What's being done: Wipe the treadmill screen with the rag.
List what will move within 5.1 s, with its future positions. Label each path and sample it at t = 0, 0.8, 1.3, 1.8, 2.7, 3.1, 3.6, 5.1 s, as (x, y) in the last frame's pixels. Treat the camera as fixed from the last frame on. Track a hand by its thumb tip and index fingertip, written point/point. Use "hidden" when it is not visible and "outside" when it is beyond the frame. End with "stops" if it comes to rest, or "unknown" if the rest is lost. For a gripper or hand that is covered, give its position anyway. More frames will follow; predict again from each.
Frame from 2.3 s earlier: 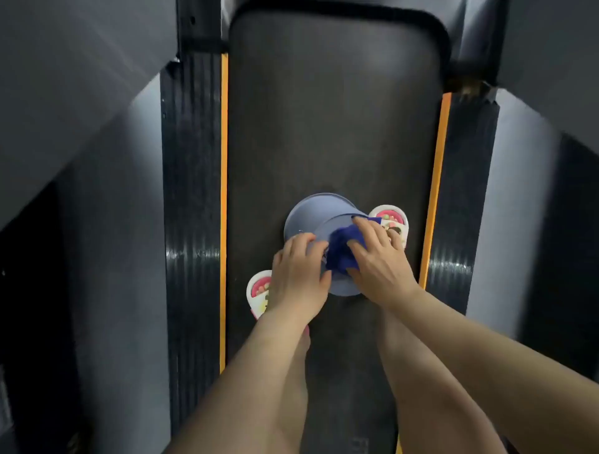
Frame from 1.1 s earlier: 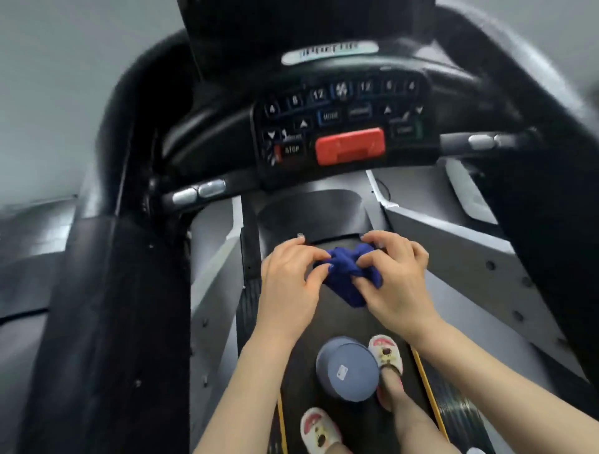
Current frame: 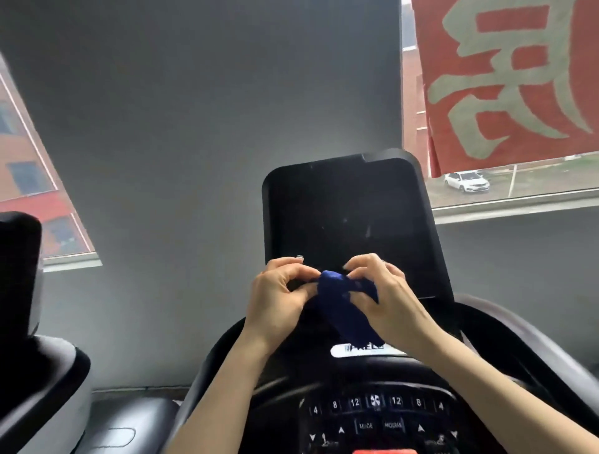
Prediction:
dark blue rag: (344, 304) (319, 225) (330, 184) (302, 195) (301, 194) (299, 195) (293, 194) (279, 199)
left hand: (318, 287)/(321, 277) (299, 214)/(302, 207) (276, 216)/(273, 202) (277, 216)/(267, 199) (274, 225)/(268, 208) stops
right hand: (353, 293)/(346, 272) (317, 212)/(316, 215) (332, 172)/(333, 177) (302, 197)/(308, 198) (302, 197)/(302, 194) (300, 196)/(301, 192) (292, 194)/(292, 193) (277, 199)/(277, 198)

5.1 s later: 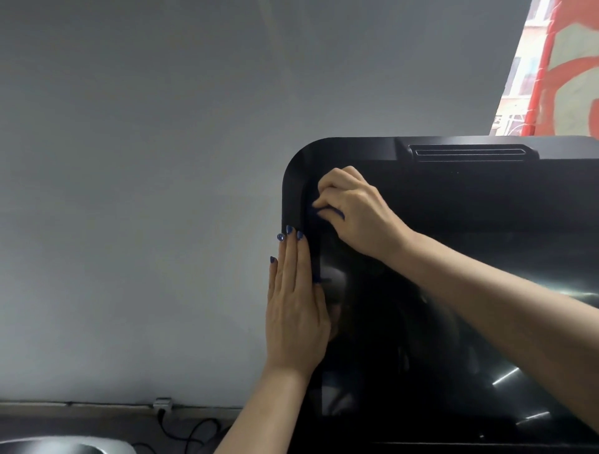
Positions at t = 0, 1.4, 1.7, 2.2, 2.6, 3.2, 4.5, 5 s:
dark blue rag: (322, 212) (322, 216) (317, 221) (379, 225) (373, 219) (358, 203) (403, 226) (402, 216)
left hand: (312, 276)/(298, 236) (306, 276)/(294, 237) (305, 278)/(295, 237) (304, 276)/(291, 238) (307, 278)/(296, 238) (304, 282)/(298, 238) (315, 276)/(308, 235) (342, 282)/(339, 244)
right hand: (319, 211)/(320, 209) (319, 213)/(318, 212) (323, 224)/(321, 224) (381, 221)/(380, 221) (373, 213)/(372, 215) (360, 203)/(360, 201) (404, 224)/(401, 224) (403, 212)/(403, 213)

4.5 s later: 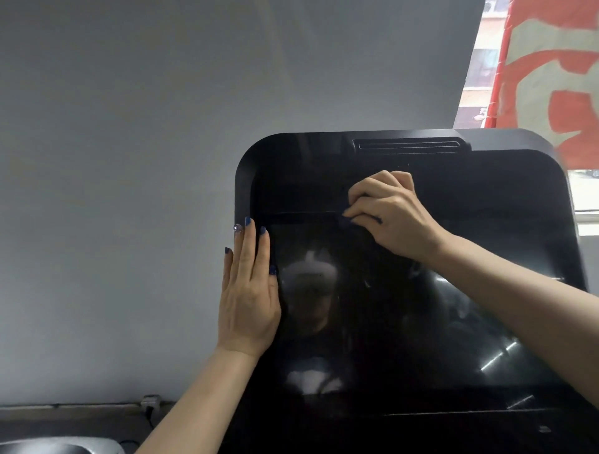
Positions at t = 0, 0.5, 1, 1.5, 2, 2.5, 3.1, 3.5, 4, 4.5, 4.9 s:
dark blue rag: (349, 217) (348, 208) (345, 198) (369, 200) (356, 213) (384, 215) (381, 195) (392, 193) (422, 207) stops
left hand: (265, 267)/(259, 228) (291, 272)/(288, 236) (289, 272)/(287, 237) (289, 270)/(287, 236) (289, 271)/(289, 237) (289, 272)/(287, 238) (289, 271)/(287, 237) (289, 270)/(287, 236) (290, 271)/(289, 238) stops
right hand: (349, 215)/(347, 215) (349, 204)/(349, 205) (345, 194)/(345, 195) (369, 195)/(368, 196) (357, 209)/(357, 212) (386, 208)/(383, 211) (383, 190)/(383, 192) (393, 188)/(393, 190) (419, 207)/(420, 208) stops

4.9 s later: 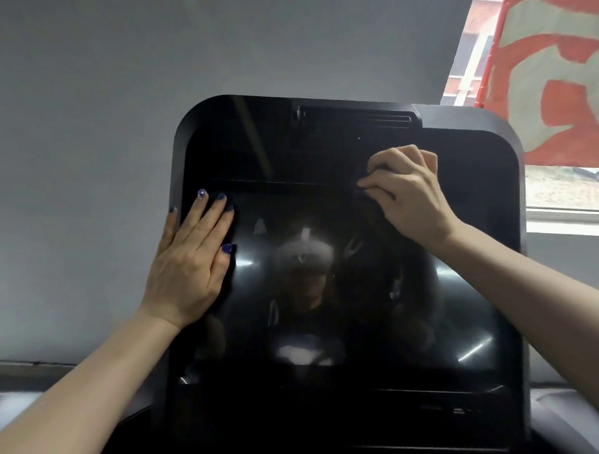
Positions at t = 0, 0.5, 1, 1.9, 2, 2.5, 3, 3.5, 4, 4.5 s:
dark blue rag: (367, 182) (361, 180) (379, 170) (395, 179) (395, 177) (405, 183) (391, 187) (421, 169) (466, 166) (484, 186)
left hand: (224, 242)/(224, 205) (233, 249)/(235, 213) (234, 250)/(235, 213) (337, 218)/(339, 176) stops
right hand: (365, 183)/(363, 186) (361, 177)/(362, 179) (378, 167)/(377, 169) (395, 178)/(393, 178) (395, 178)/(392, 180) (403, 182)/(404, 185) (390, 188)/(390, 191) (420, 166)/(418, 172) (467, 161)/(462, 168) (485, 180)/(482, 185)

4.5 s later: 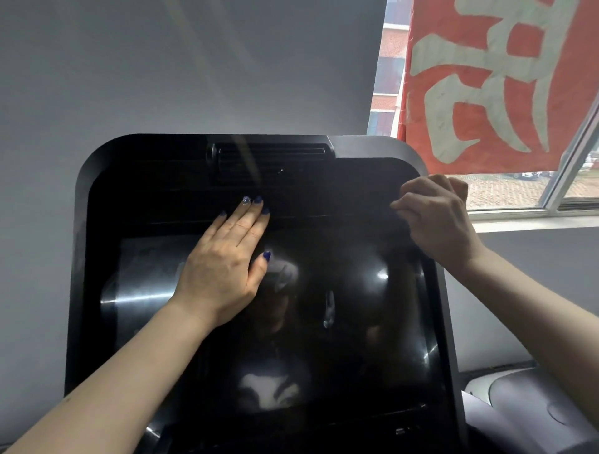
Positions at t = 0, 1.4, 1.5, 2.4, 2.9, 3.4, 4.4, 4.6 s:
dark blue rag: (399, 208) (356, 218) (343, 218) (150, 240) (128, 243) (119, 245) (124, 271) (140, 275)
left hand: (265, 248)/(261, 209) (138, 325)/(141, 275) (127, 330)/(126, 280) (122, 335)/(113, 287) (123, 339)/(116, 293) (117, 340)/(114, 294) (112, 342)/(113, 295) (112, 343)/(111, 295)
right hand: (398, 202)/(397, 207) (353, 214)/(352, 214) (340, 214)/(338, 215) (149, 244)/(147, 230) (129, 242)/(131, 238) (121, 246)/(123, 246) (127, 270)/(131, 274) (144, 276)/(147, 275)

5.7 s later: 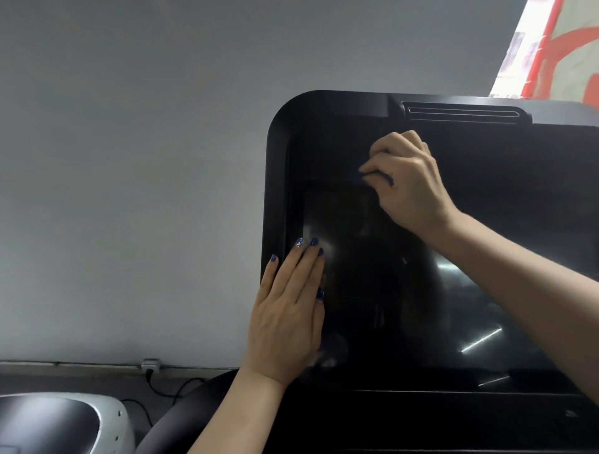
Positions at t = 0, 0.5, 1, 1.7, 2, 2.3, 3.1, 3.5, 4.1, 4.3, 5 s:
dark blue rag: (364, 176) (360, 191) (379, 213) (368, 214) (372, 219) (377, 223) (408, 207) (414, 202) (420, 164) (422, 165) (448, 205)
left hand: (312, 288)/(317, 249) (313, 287)/(316, 250) (313, 287)/(317, 250) (312, 289)/(316, 250) (312, 288)/(316, 250) (312, 288)/(316, 249) (344, 291)/(350, 254) stops
right hand: (367, 173)/(367, 171) (364, 190)/(364, 189) (380, 207)/(381, 207) (369, 217)/(368, 219) (374, 220)/(373, 222) (380, 222)/(378, 223) (411, 206)/(412, 204) (415, 198)/(416, 198) (422, 164)/(421, 163) (425, 164)/(424, 162) (447, 198)/(448, 199)

